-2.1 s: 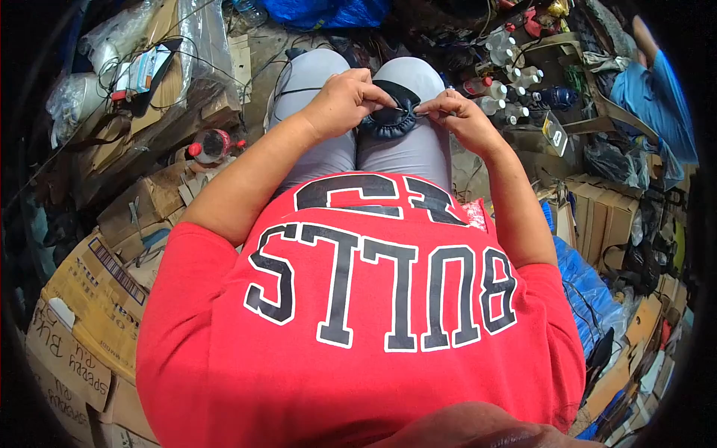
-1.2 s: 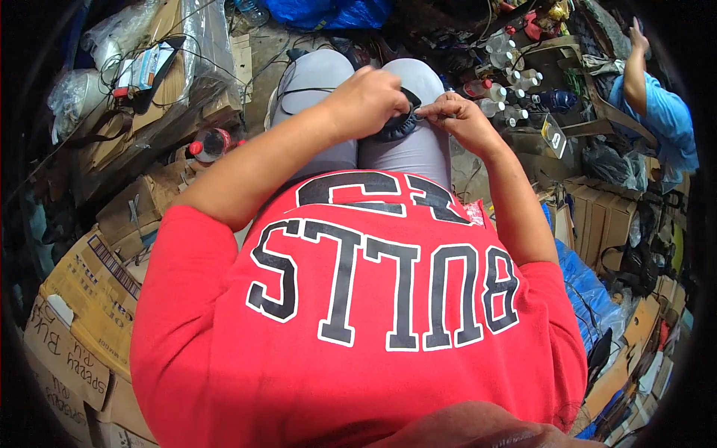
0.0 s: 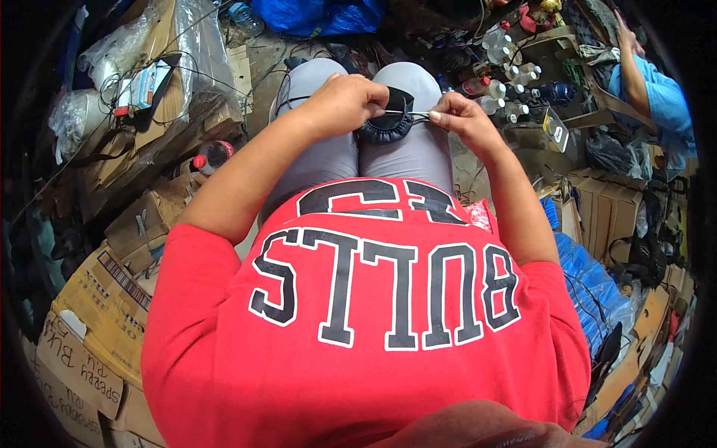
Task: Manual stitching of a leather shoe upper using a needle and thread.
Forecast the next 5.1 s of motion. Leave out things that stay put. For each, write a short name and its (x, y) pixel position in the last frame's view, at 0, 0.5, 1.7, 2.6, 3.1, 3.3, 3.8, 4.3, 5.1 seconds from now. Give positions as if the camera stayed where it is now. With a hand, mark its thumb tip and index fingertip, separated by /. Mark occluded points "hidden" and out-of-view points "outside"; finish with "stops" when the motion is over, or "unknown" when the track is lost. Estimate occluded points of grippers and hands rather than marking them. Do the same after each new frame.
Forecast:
black leather shoe upper: (390, 115) (395, 120) (371, 117) (371, 117) (371, 117) (371, 117) (371, 117) (371, 117) (407, 126)
black stitching thread: (417, 116) (431, 125) (323, 101) (423, 114) (420, 125) (411, 127) (419, 127) (412, 141) (441, 133)
left hand: (379, 108)/(378, 103) (392, 112)/(397, 109) (280, 73)/(276, 76) (339, 75)/(346, 73) (324, 88)/(334, 93) (317, 84)/(332, 93) (361, 119)/(361, 111) (346, 116)/(347, 108) (421, 146)/(425, 128)
right hand: (430, 117)/(435, 119) (464, 139)/(464, 138) (476, 91)/(473, 87) (442, 127)/(446, 110) (445, 135)/(449, 117) (420, 134)/(423, 119) (447, 121)/(448, 117) (430, 131)/(435, 113) (466, 141)/(465, 132)

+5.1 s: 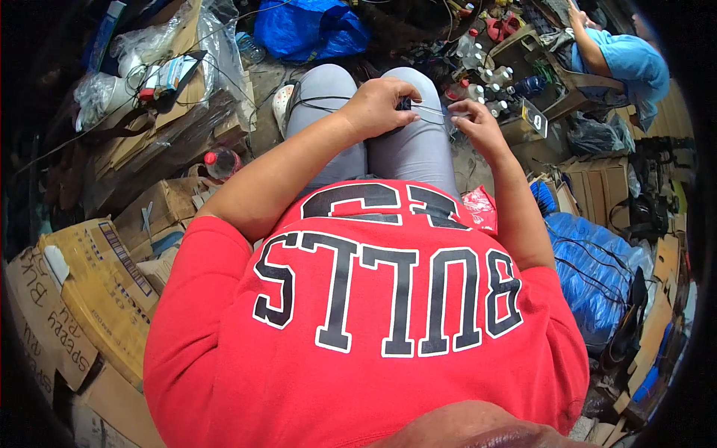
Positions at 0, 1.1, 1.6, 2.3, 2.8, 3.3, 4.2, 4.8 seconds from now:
black leather shoe upper: (401, 105) (384, 103) (384, 103) (384, 103) (384, 103) (384, 111) (384, 108) (386, 114)
black stitching thread: (430, 114) (326, 94) (328, 89) (334, 123) (330, 98) (416, 110) (412, 117) (411, 124)
left hand: (415, 117)/(416, 102) (204, 69)/(207, 71) (225, 70)/(219, 71) (317, 76)/(323, 65) (258, 100)/(259, 107) (393, 98)/(392, 88) (397, 99)/(396, 100) (389, 113)/(400, 111)
right hand: (453, 116)/(451, 110) (502, 128)/(502, 128) (537, 51)/(528, 58) (458, 124)/(452, 104) (455, 109)/(455, 119) (421, 99)/(415, 92) (414, 110)/(408, 103) (425, 113)/(414, 111)

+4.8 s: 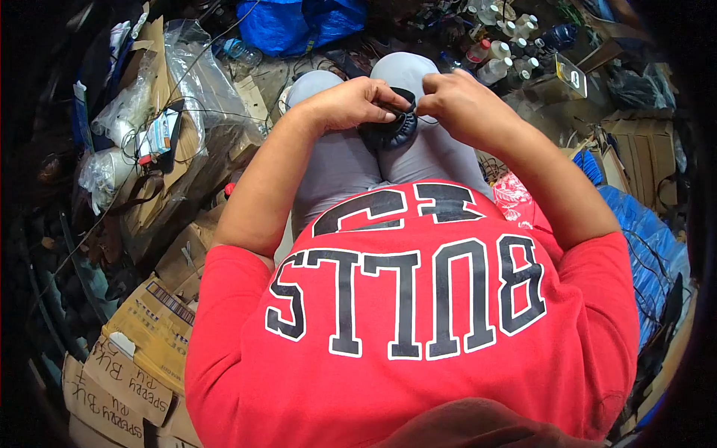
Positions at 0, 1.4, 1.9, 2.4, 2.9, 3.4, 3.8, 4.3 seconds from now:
black leather shoe upper: (392, 122) (386, 113) (388, 114) (400, 102) (393, 107) (396, 118) stops
black stitching thread: (426, 123) (438, 105) (451, 111) (451, 111) (293, 114) (443, 112) stops
left hand: (397, 118)/(410, 110) (289, 82)/(304, 91) (376, 148)/(376, 121) (396, 141)/(391, 123) (384, 114)/(376, 101) (413, 100)/(413, 95) (406, 102)/(417, 95) (405, 102)/(421, 93)
right hand: (438, 111)/(425, 111) (483, 65)/(472, 79) (408, 98)/(406, 84) (428, 98)/(444, 109) (425, 85)/(446, 97) (468, 112)/(476, 122) (445, 109)/(439, 104) (438, 108)/(433, 99)

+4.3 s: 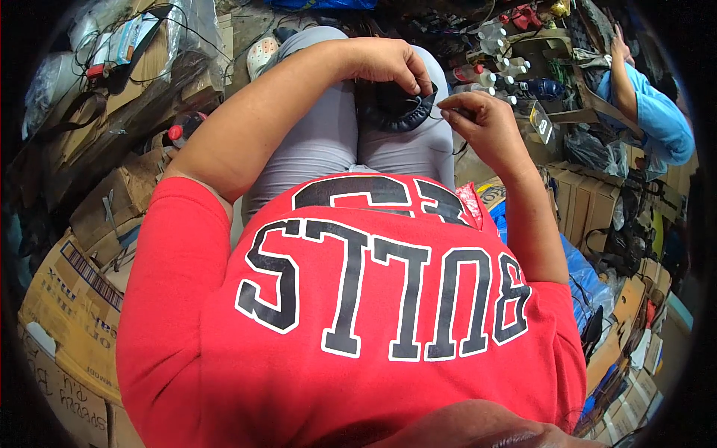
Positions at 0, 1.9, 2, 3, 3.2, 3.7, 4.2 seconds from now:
black leather shoe upper: (398, 104) (402, 100) (404, 101) (410, 100) (407, 99) (411, 106) (413, 102)
black stitching thread: (437, 118) (294, 65) (296, 66) (309, 55) (311, 55) (329, 51) (331, 45)
steel sewing needle: hidden (399, 93) (407, 96) (413, 101) (402, 102) (424, 103) (445, 105)
left hand: (414, 96)/(429, 94) (368, 97)/(383, 92) (373, 94)/(387, 89) (392, 104)/(405, 97) (389, 106)/(400, 95) (404, 105)/(409, 96) (397, 96)/(400, 92)
right hand: (448, 115)/(444, 105) (444, 134)/(430, 113) (446, 133)/(431, 112) (440, 121)/(428, 103) (434, 119)/(424, 100) (423, 112)/(424, 109) (443, 121)/(443, 118)

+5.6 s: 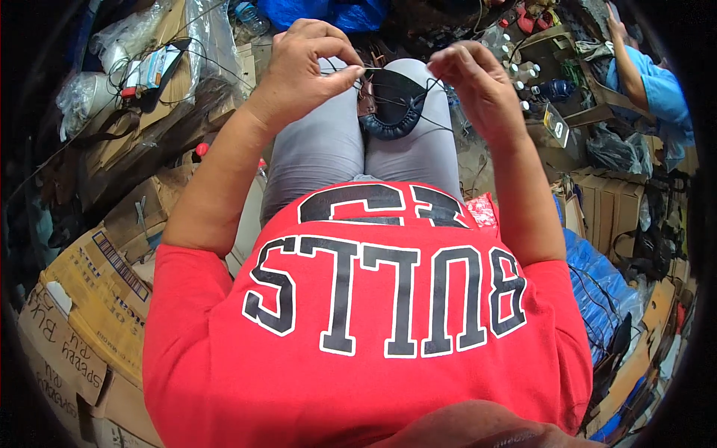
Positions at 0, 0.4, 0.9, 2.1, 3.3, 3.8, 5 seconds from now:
black leather shoe upper: (393, 103) (393, 103) (393, 103) (393, 103) (393, 115) (394, 118) (398, 120)
black stitching thread: (426, 95) (421, 108) (419, 113) (330, 98) (438, 116) (305, 83) (434, 127)
left hand: (353, 68)/(349, 61) (376, 63)/(380, 59) (354, 48)/(360, 43) (245, 64)/(258, 51) (414, 107)/(415, 99) (416, 108)/(419, 105) (406, 116)/(423, 111)
right hand: (464, 52)/(446, 52) (478, 49)/(459, 61) (413, 84)/(412, 79) (498, 145)/(497, 125) (444, 104)/(440, 99) (431, 121)/(426, 114) (436, 128)/(433, 120)

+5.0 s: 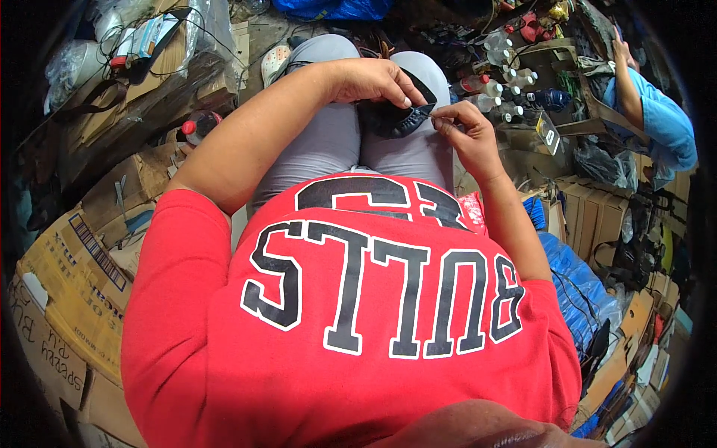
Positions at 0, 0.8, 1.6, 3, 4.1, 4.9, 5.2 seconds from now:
black leather shoe upper: (399, 112) (391, 119) (396, 98) (396, 98) (402, 111) stops
black stitching thread: (438, 123) (306, 65) (454, 106) (324, 54) (453, 124) (433, 114) (434, 119)
steel sewing needle: hidden hidden hidden hidden (471, 120) (440, 110) hidden
left hand: (408, 109)/(424, 106) (406, 112)/(423, 104) (332, 100)/(347, 84) (235, 47)/(240, 17) (426, 102)/(427, 101) (420, 104)/(433, 105) (419, 105)/(432, 106)
right hand: (436, 124)/(434, 116) (424, 128)/(418, 120) (514, 94)/(494, 91) (510, 116)/(509, 102) (490, 134)/(484, 123) (456, 121)/(451, 114) (452, 125)/(446, 117)

